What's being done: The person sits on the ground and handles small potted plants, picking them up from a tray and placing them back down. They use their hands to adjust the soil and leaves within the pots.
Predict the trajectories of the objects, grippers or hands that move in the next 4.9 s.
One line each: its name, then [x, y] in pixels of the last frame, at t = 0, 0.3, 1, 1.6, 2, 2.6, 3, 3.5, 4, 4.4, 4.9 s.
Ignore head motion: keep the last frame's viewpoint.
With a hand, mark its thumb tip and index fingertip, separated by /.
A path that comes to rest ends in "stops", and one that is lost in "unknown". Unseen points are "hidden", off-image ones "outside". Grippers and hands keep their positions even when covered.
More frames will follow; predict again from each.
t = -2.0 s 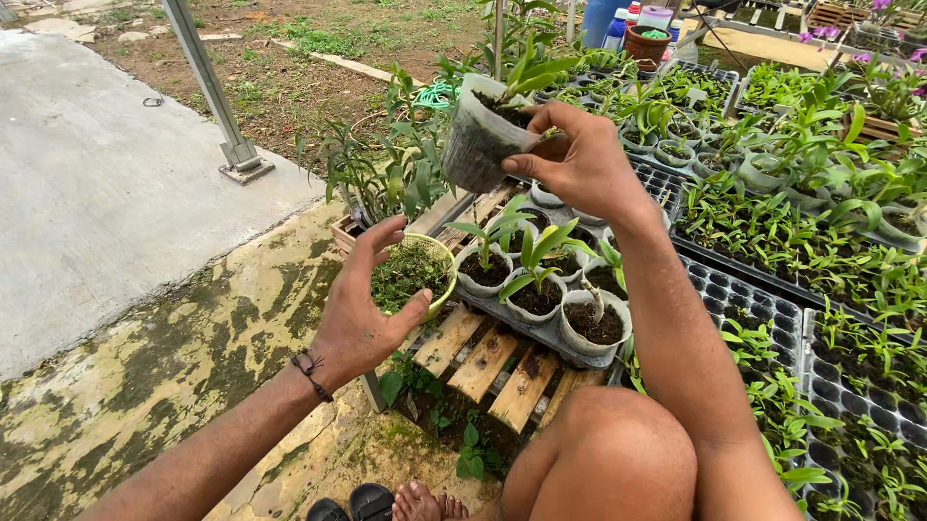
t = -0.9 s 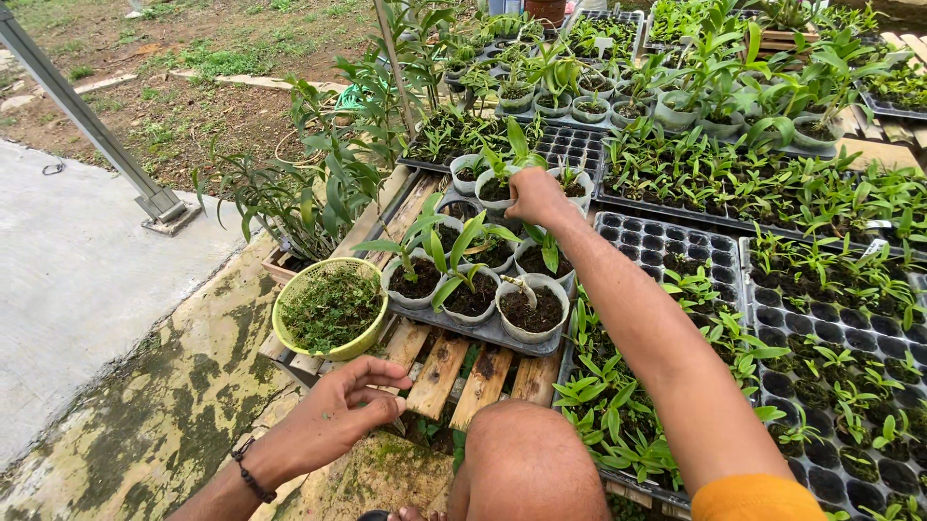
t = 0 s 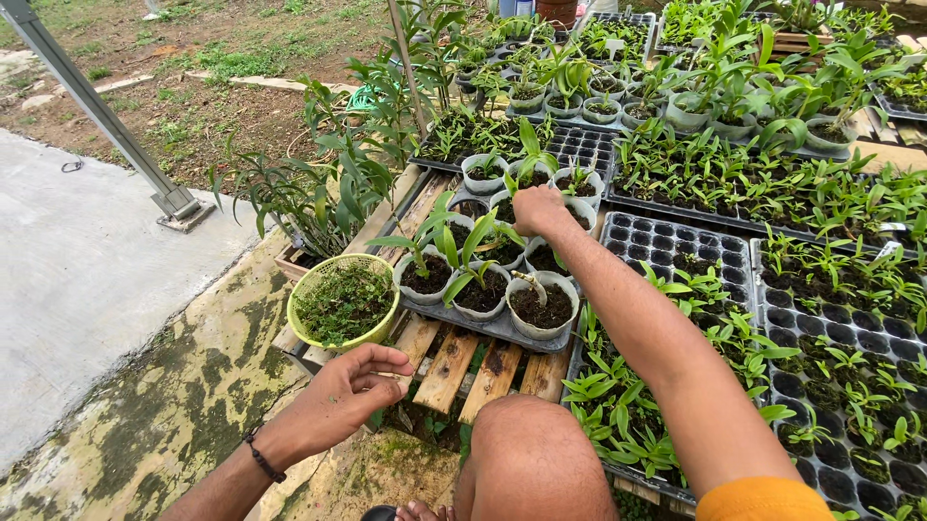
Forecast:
translucent plastic pot with two-leaf seedling: [501, 252] [501, 252] [502, 210] [355, 203] [280, 337] [270, 326] [267, 336] [223, 336] [262, 339] [278, 336] [265, 345]
withered yellow-brown leaf: hidden hidden [482, 202] [331, 185] [261, 337] [256, 318] [246, 321] [312, 254] hidden hidden hidden
left hand: [405, 388]/[409, 369] [390, 380]/[396, 365] [378, 378]/[386, 360] [341, 339]/[288, 288] [319, 351]/[245, 298] [318, 346]/[225, 311] [321, 351]/[263, 317] [279, 347]/[218, 322] [309, 362]/[251, 319] [320, 361]/[261, 306] [315, 362]/[252, 309]
right hand: [517, 227]/[525, 217] [536, 223]/[525, 228] [536, 177]/[537, 169] [374, 143]/[394, 152] [300, 280]/[320, 290] [282, 288]/[273, 286] [282, 315]/[276, 316] [328, 269]/[323, 265] [314, 291]/[288, 263] [309, 296]/[297, 288] [303, 322]/[292, 309]

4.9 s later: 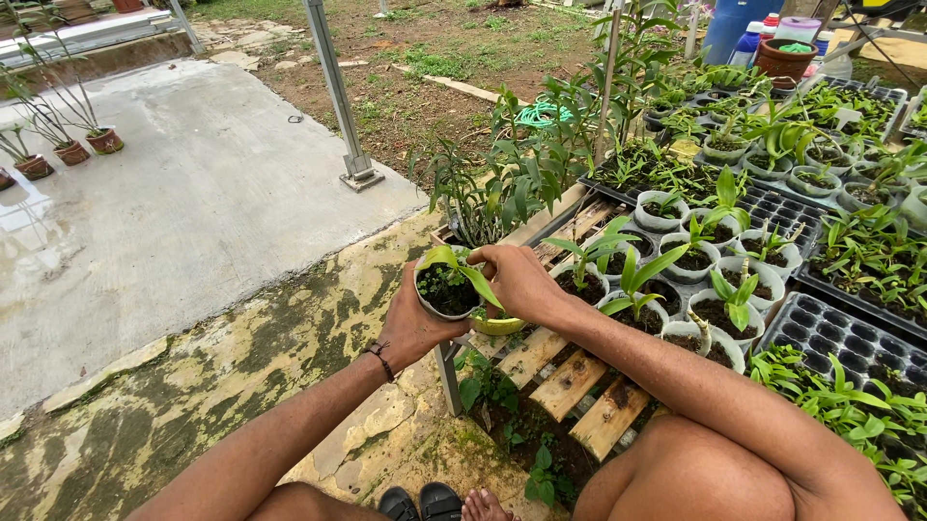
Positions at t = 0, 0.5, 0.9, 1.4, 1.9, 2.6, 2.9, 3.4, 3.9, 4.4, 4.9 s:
left hand: [472, 319]/[437, 259] [478, 325]/[447, 268] [468, 315]/[439, 266] [477, 320]/[445, 269] [482, 328]/[457, 269] [480, 324]/[454, 268] [480, 327]/[456, 270] [470, 324]/[448, 269] [450, 326]/[438, 275] [461, 338]/[446, 272] [463, 338]/[441, 273]
right hand: [471, 283]/[464, 270] [488, 276]/[487, 276] [512, 248]/[503, 241] [458, 282]/[468, 266] [478, 252]/[479, 257] [471, 285]/[482, 277] [474, 278]/[478, 270] [486, 239]/[492, 243] [501, 253]/[489, 238] [481, 294]/[467, 280] [477, 291]/[480, 288]

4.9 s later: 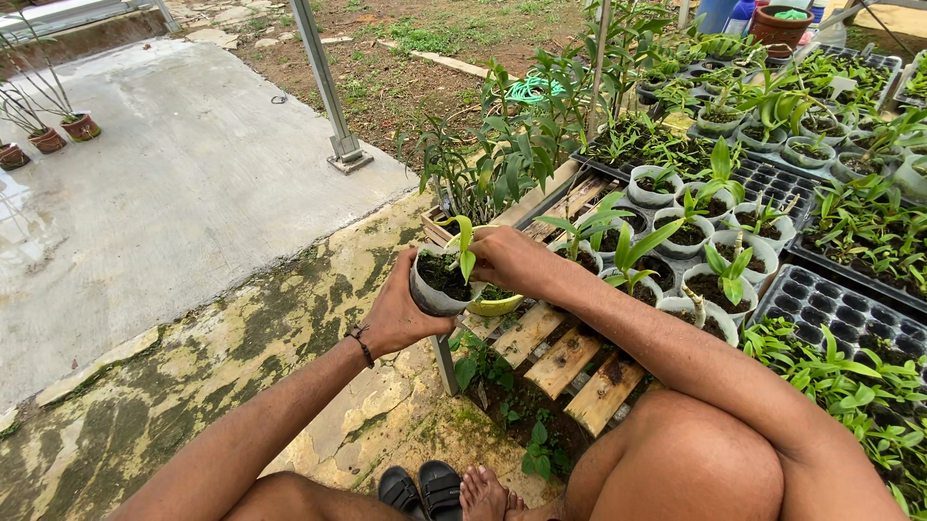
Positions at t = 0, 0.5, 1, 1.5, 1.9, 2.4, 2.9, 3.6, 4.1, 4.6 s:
left hand: [457, 320]/[433, 255] [453, 315]/[431, 247] [451, 307]/[423, 244] [441, 308]/[421, 254] [438, 313]/[429, 256] [463, 317]/[444, 244] [458, 316]/[449, 245] [449, 316]/[443, 255] [457, 306]/[437, 245] [460, 316]/[432, 248]
right hand: [470, 272]/[474, 269] [481, 253]/[473, 256] [487, 220]/[492, 227] [504, 237]/[510, 209] [454, 259]/[451, 241] [459, 262]/[462, 258] [464, 246]/[471, 250] [495, 207]/[495, 220] [483, 255]/[472, 238] [475, 249]/[469, 244]

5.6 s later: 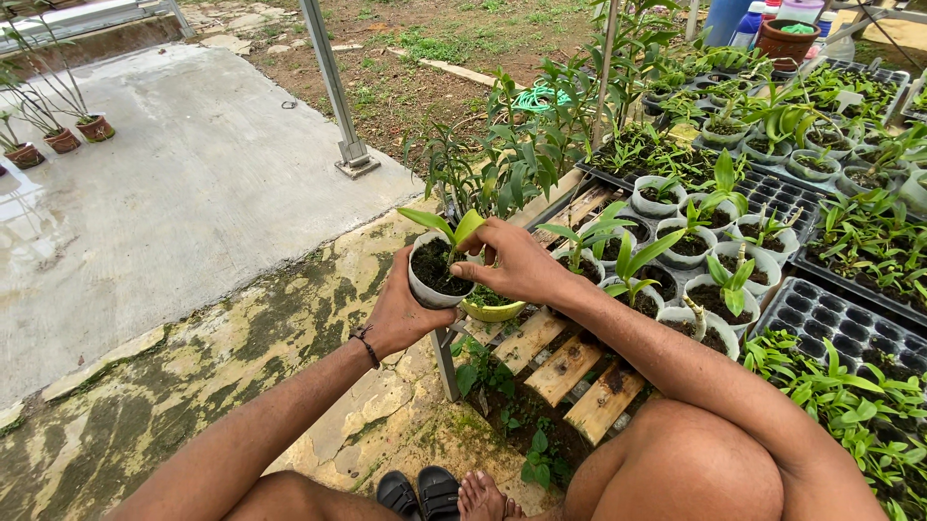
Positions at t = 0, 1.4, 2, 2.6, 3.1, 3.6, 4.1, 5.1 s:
right hand: [451, 268]/[461, 250] [495, 229]/[503, 228] [473, 254]/[472, 250] [462, 268]/[468, 268] [482, 236]/[486, 237] [475, 263]/[473, 254] [470, 243]/[474, 242] [479, 260]/[478, 256]

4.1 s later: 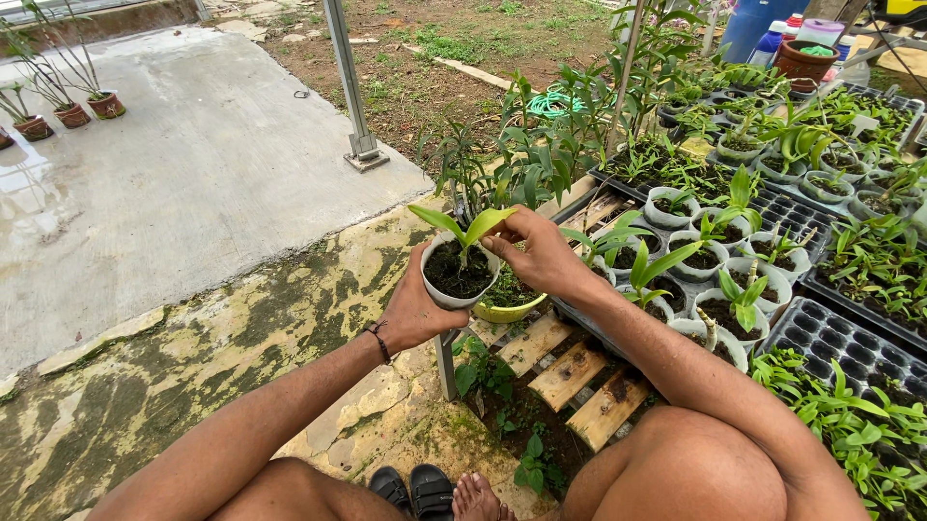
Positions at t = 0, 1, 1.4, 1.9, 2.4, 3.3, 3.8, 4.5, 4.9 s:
translucent plastic pot with two-leaf seedling: [459, 271] [456, 270] [462, 271] [459, 267] [458, 266] [455, 263] [454, 258] [456, 262] [438, 262]
left hand: [469, 312]/[446, 242] [467, 310]/[447, 238] [470, 310]/[448, 235] [474, 303]/[443, 231] [471, 305]/[443, 237] [471, 300]/[441, 234] [473, 292]/[429, 233] [470, 300]/[432, 240] [463, 292]/[416, 232]
right hand: [485, 241]/[488, 241] [492, 259]/[492, 255] [488, 265]/[488, 264] [490, 252]/[497, 251] [495, 246]/[496, 251] [494, 248]/[490, 245] [473, 258]/[473, 250] [462, 264]/[466, 265] [498, 226]/[502, 231]

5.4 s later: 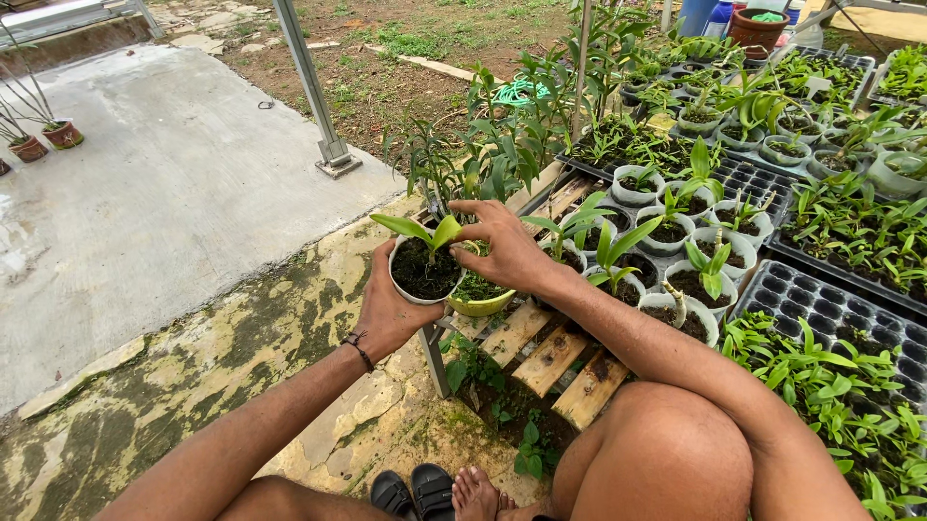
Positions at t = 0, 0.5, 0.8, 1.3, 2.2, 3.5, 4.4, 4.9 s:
left hand: [446, 304]/[403, 237] [443, 296]/[401, 234] [430, 291]/[388, 232] [433, 288]/[398, 230] [440, 294]/[393, 236] [456, 299]/[411, 238] [446, 293]/[402, 237] [443, 288]/[388, 237]
right hand: [454, 249]/[449, 245] [459, 241]/[463, 240] [450, 270]/[452, 266] [445, 272]/[451, 272] [453, 243]/[449, 237] [455, 240]/[462, 233] [453, 262]/[456, 262] [445, 246]/[445, 245]

